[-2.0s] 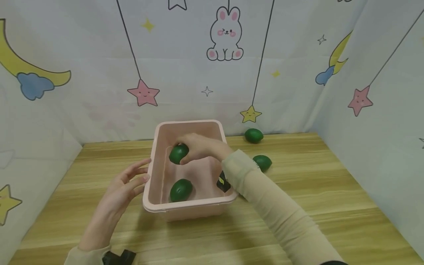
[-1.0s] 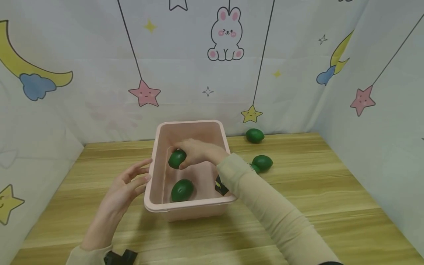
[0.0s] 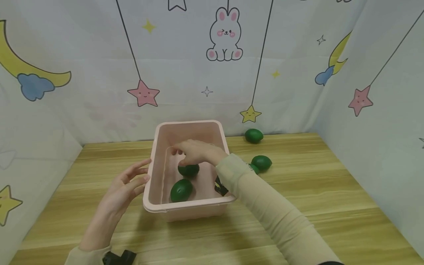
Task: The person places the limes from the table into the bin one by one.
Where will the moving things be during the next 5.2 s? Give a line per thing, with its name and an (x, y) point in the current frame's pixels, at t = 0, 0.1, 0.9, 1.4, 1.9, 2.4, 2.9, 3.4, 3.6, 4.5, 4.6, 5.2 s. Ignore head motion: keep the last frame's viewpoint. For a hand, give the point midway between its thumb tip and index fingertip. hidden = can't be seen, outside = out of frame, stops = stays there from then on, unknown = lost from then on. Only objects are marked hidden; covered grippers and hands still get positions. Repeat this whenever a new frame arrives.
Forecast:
right hand: (173, 159) (173, 159) (176, 158) (178, 151) (178, 143) (183, 140) (193, 137) (199, 139) (201, 142) (211, 153) (212, 154) (219, 160)

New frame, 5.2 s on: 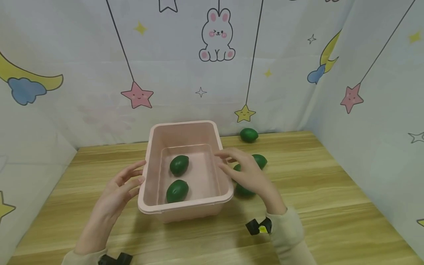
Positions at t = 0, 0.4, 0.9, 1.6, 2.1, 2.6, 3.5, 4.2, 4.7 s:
right hand: (213, 160) (221, 161) (227, 166) (234, 171) (236, 175) (237, 179) (238, 187) (238, 189) (239, 191)

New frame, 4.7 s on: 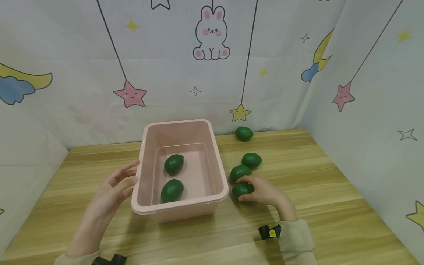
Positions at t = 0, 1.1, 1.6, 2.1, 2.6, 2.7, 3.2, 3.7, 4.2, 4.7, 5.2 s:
green lime: (242, 191) (245, 191) (246, 190) (247, 189) (245, 188) (245, 187) (245, 185) (243, 179) (242, 170) (242, 160) (232, 153)
green lime: (240, 172) (242, 176) (242, 178) (241, 184) stops
right hand: (234, 189) (235, 190) (236, 189) (236, 188) (235, 187) (235, 187) (235, 184) (233, 179) (233, 170) (232, 161) (223, 155)

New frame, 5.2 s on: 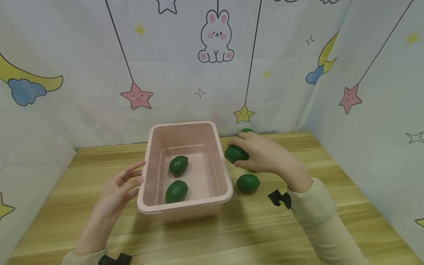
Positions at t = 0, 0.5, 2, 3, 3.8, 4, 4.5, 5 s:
green lime: (237, 154) (227, 149) (192, 136) (179, 135) (184, 145) (186, 148) (189, 151) (192, 155)
right hand: (227, 156) (218, 152) (185, 139) (172, 137) (176, 146) (177, 148) (180, 151) (182, 155)

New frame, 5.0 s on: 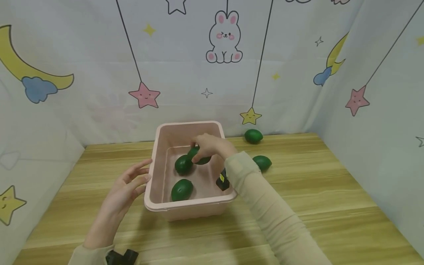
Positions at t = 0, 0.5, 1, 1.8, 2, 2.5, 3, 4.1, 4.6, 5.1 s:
green lime: (199, 155) (201, 160) (203, 161) (199, 181) stops
right hand: (189, 155) (190, 160) (192, 160) (192, 156) (191, 155) (191, 151) (189, 142) (195, 131) (198, 133) (204, 137)

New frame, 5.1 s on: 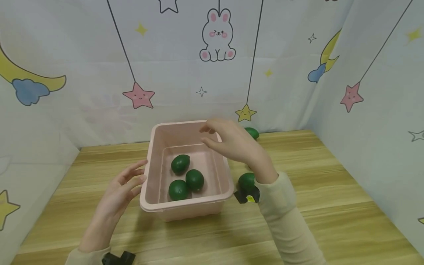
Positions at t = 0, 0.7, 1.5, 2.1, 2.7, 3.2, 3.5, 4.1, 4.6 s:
right hand: (198, 136) (208, 146) (218, 156) (224, 160) (229, 164) (233, 166) (235, 169) (236, 176) (237, 178)

